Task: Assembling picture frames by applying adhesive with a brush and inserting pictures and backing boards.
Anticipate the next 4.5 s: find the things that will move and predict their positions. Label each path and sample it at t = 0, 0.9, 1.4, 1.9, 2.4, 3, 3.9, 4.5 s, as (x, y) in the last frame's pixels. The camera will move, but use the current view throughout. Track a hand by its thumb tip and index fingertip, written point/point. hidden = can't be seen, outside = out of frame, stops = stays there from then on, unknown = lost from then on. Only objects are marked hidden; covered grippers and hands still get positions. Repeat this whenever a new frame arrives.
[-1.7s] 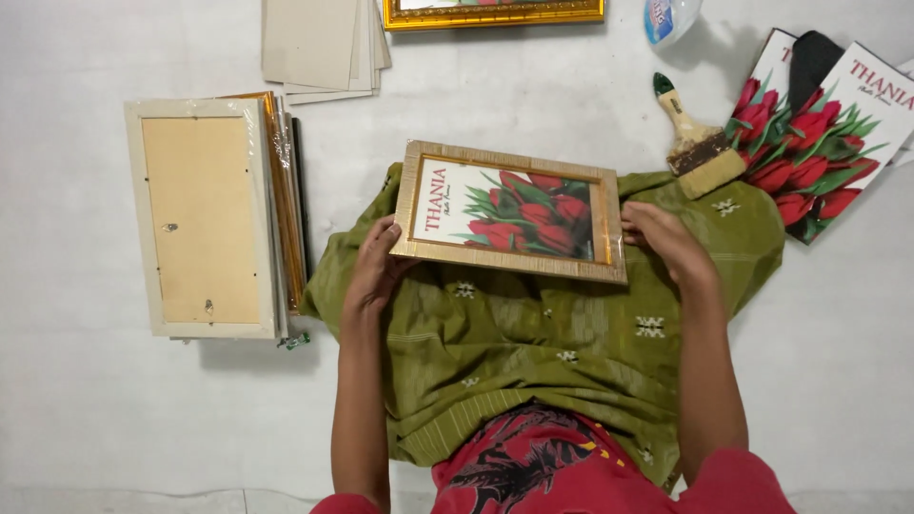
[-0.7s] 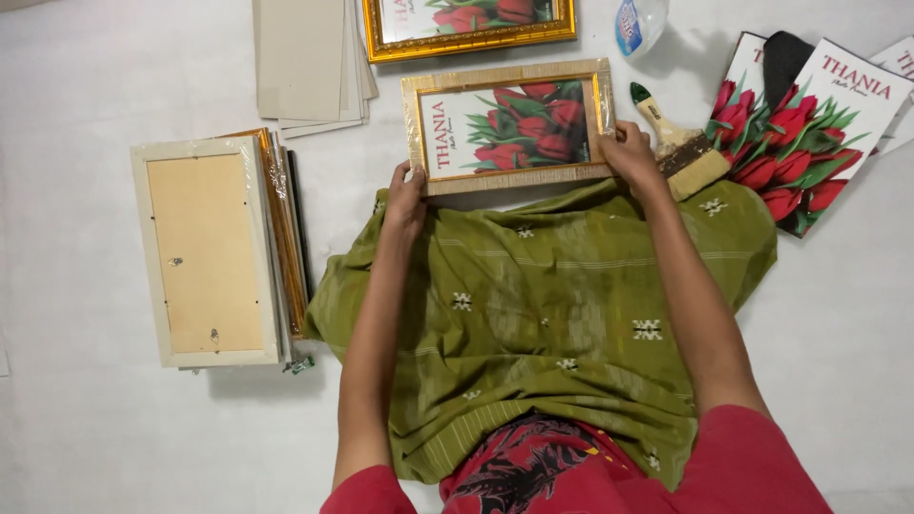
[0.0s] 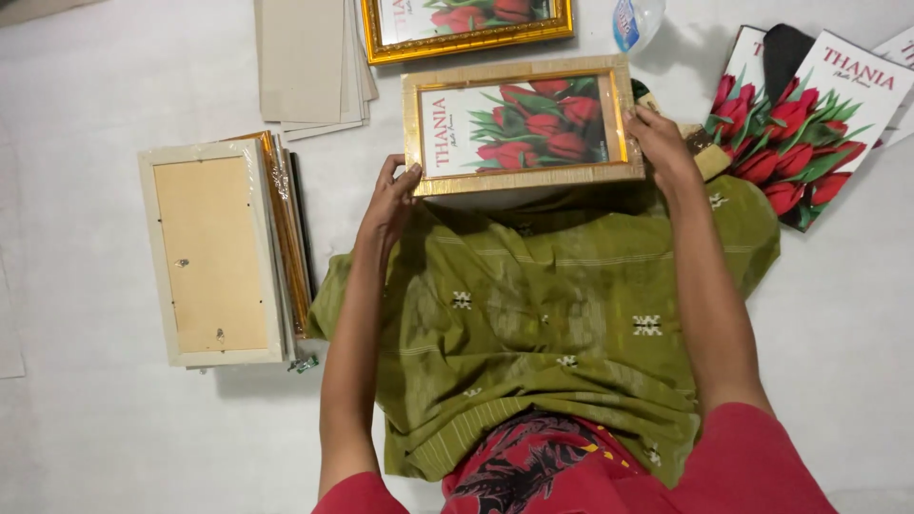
beige picture frame with grey back: (521, 126) (502, 137) (496, 125) (500, 118) (501, 125) (492, 120) stops
plywood backing board: hidden (508, 132) (499, 126) (500, 121) (499, 127) (489, 120) (481, 115) (480, 105)
left hand: (422, 165)/(416, 158) (400, 140)/(406, 139) (400, 116)/(394, 105) (508, 152)/(501, 127) (579, 164)/(584, 131) (580, 156)/(593, 148) (562, 151)/(576, 137) (506, 124)/(530, 102)
right hand: (622, 114)/(630, 104) (620, 115)/(621, 93) (592, 122)/(604, 119) (584, 85)/(603, 98) (594, 95)/(598, 112) (585, 90)/(585, 111) (566, 99)/(567, 114) (574, 94)/(568, 110)

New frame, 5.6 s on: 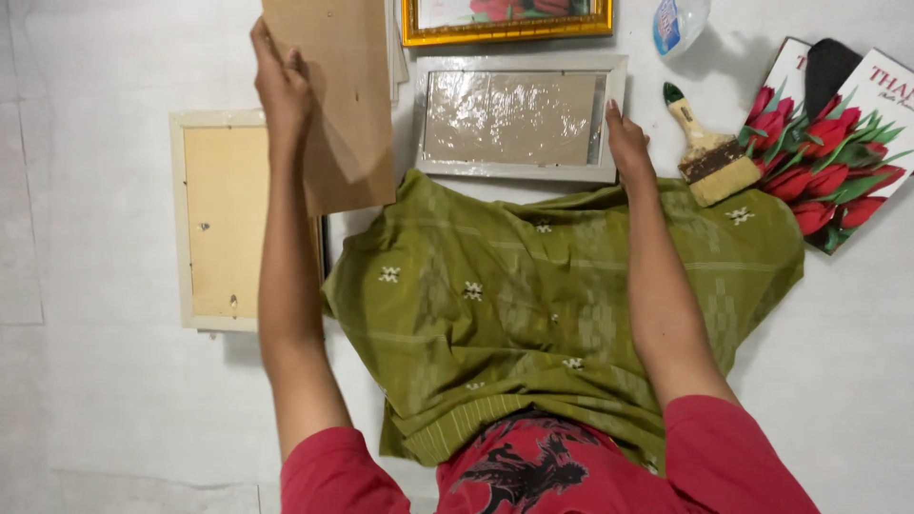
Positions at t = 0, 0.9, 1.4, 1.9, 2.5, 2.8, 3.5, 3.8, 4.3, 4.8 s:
beige picture frame with grey back: (518, 119) (518, 96) (527, 108) (531, 135) stops
plywood backing board: (336, 93) (332, 81) (332, 81) (332, 81) (332, 81) (333, 100) (366, 76) (490, 84) (516, 97) (516, 97)
green-tipped paintbrush: (706, 148) (706, 148) (706, 148) (707, 167) (641, 130) (638, 136) (635, 142) (630, 142) (633, 145) (637, 146)
grey cardboard sheet: (343, 25) (343, 25) (343, 25) (343, 25) (343, 25) (343, 25) (343, 25) (343, 25) (343, 25) (344, 72)
left hand: (290, 56)/(265, 12) (438, 114)/(412, 106) (445, 125)/(417, 117) (422, 149)/(413, 156) (422, 151)/(412, 153) (382, 146)/(343, 118) (318, 78)/(317, 75) (443, 84)/(446, 83) (398, 108)/(356, 81) (373, 139)/(365, 117)
right hand: (612, 104)/(612, 114) (607, 88)/(619, 101) (633, 111)/(646, 103) (673, 151)/(700, 141) (634, 146)/(641, 100) (629, 139)/(652, 105) (634, 152)/(656, 122) (636, 153)/(655, 122) (637, 152)/(657, 128) (638, 165)/(656, 126)

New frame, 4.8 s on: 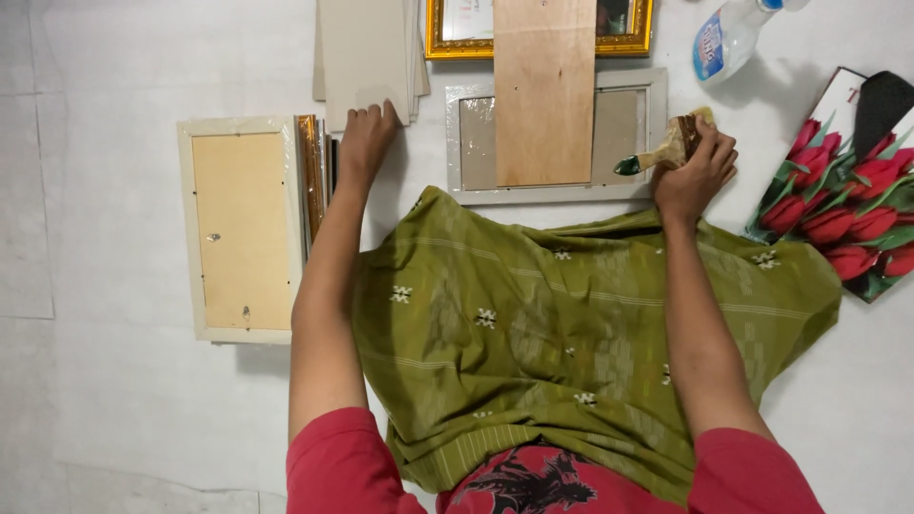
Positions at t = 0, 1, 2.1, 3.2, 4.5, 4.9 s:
plywood backing board: (544, 80) (544, 80) (544, 80) (540, 38) outside outside
left hand: (391, 127)/(383, 104) (397, 133)/(395, 125) (343, 99)/(354, 82) (494, 53)/(488, 57) (401, 132)/(396, 139) (404, 156)/(382, 139)
right hand: (670, 163)/(693, 122) (670, 149)/(698, 123) (672, 152)/(693, 126) (671, 146)/(705, 116) (680, 147)/(697, 110) (673, 133)/(692, 103)

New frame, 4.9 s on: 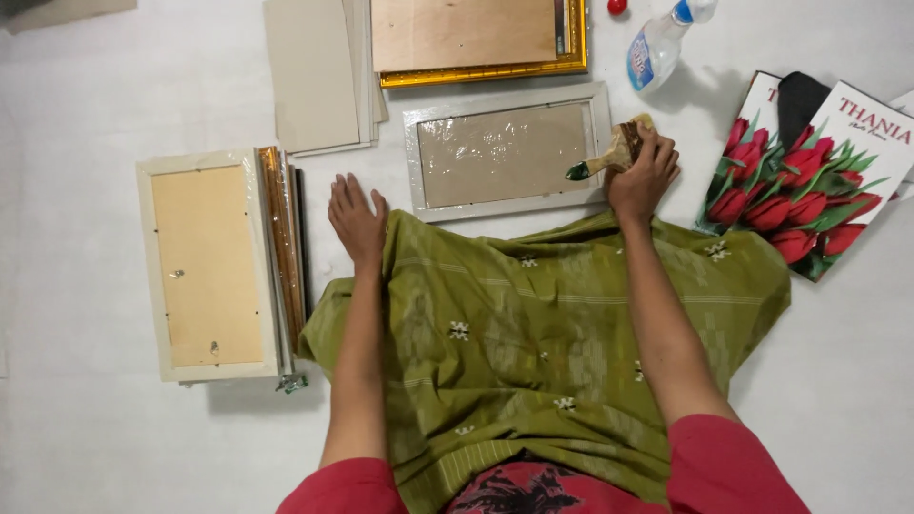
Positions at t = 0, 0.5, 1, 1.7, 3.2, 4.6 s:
green-tipped paintbrush: (617, 150) (648, 136) (465, 168) (672, 127) (642, 151) (642, 151)
red tulip print: hidden hidden hidden hidden (505, 156) (459, 189)
left hand: (374, 191)/(351, 176) (375, 189)/(354, 174) (373, 190)/(353, 175) (372, 191)/(354, 177) (378, 192)/(357, 177) (389, 204)/(356, 181)
right hand: (622, 154)/(635, 126) (614, 136)/(627, 126) (445, 187)/(454, 171) (654, 135)/(665, 121) (508, 156)/(512, 150) (522, 230)/(494, 222)

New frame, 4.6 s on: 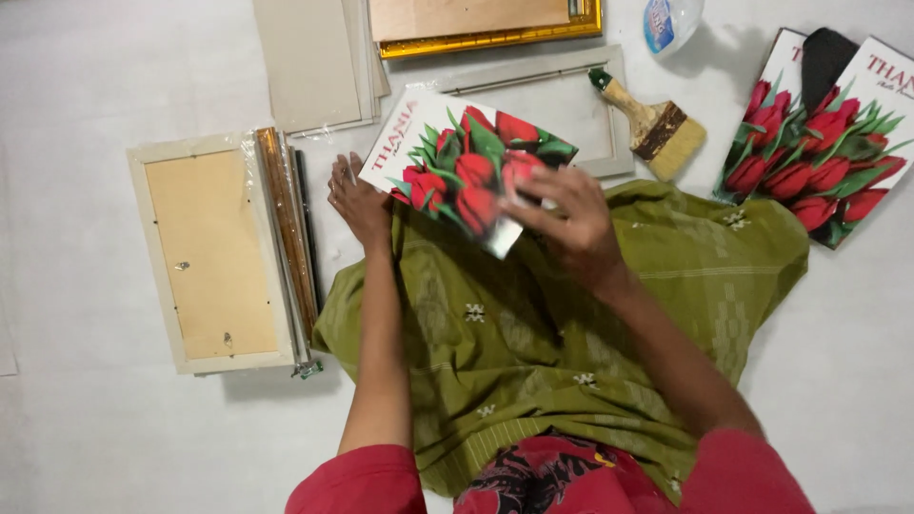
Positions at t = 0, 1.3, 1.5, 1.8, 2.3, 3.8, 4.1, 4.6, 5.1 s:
green-tipped paintbrush: (650, 124) (650, 124) (650, 124) (650, 124) (650, 124) (644, 102) (653, 109) (614, 111) (593, 113)
red tulip print: (466, 164) (913, 145) (889, 149) (870, 150) outside (835, 134) stops
left hand: (388, 182)/(352, 159) (384, 174)/(363, 159) (386, 175)/(364, 160) (386, 176)/(364, 163) (383, 177)/(355, 164) (370, 159)/(351, 144) stops
right hand: (533, 205)/(503, 199) (849, 225)/(848, 222) (842, 212)/(862, 212) (845, 204)/(873, 212) outside (619, 120)/(646, 93) (632, 119)/(649, 85) (586, 95)/(580, 70) (580, 102)/(560, 71)

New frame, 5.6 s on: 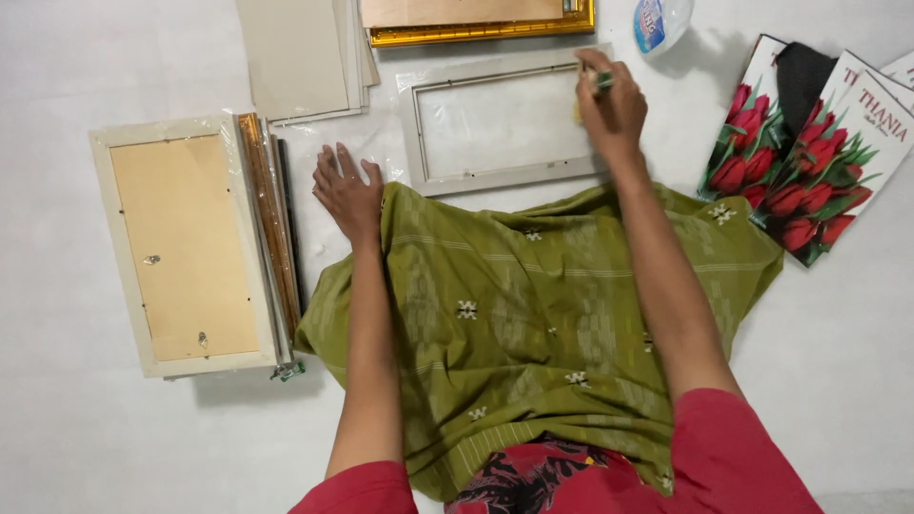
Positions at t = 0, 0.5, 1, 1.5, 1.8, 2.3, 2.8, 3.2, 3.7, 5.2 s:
green-tipped paintbrush: (593, 93) (555, 112) (572, 115) (615, 128) (585, 119) (479, 128) (478, 138) (506, 139) (521, 129) (527, 150)
left hand: (364, 165)/(339, 146) (363, 165)/(338, 146) (365, 165)/(339, 146) (365, 166)/(339, 148) (365, 167)/(339, 149) (363, 168)/(337, 149) (365, 169)/(343, 153) (366, 173)/(340, 154) (368, 174)/(341, 154) (380, 190)/(355, 170)
right hand: (584, 79)/(575, 53) (553, 123)/(523, 116) (550, 127)/(541, 126) (603, 142)/(588, 103) (577, 135)/(559, 98) (481, 145)/(447, 124) (461, 152)/(448, 121) (490, 140)/(484, 121) (497, 142)/(501, 121) (486, 192)/(487, 194)

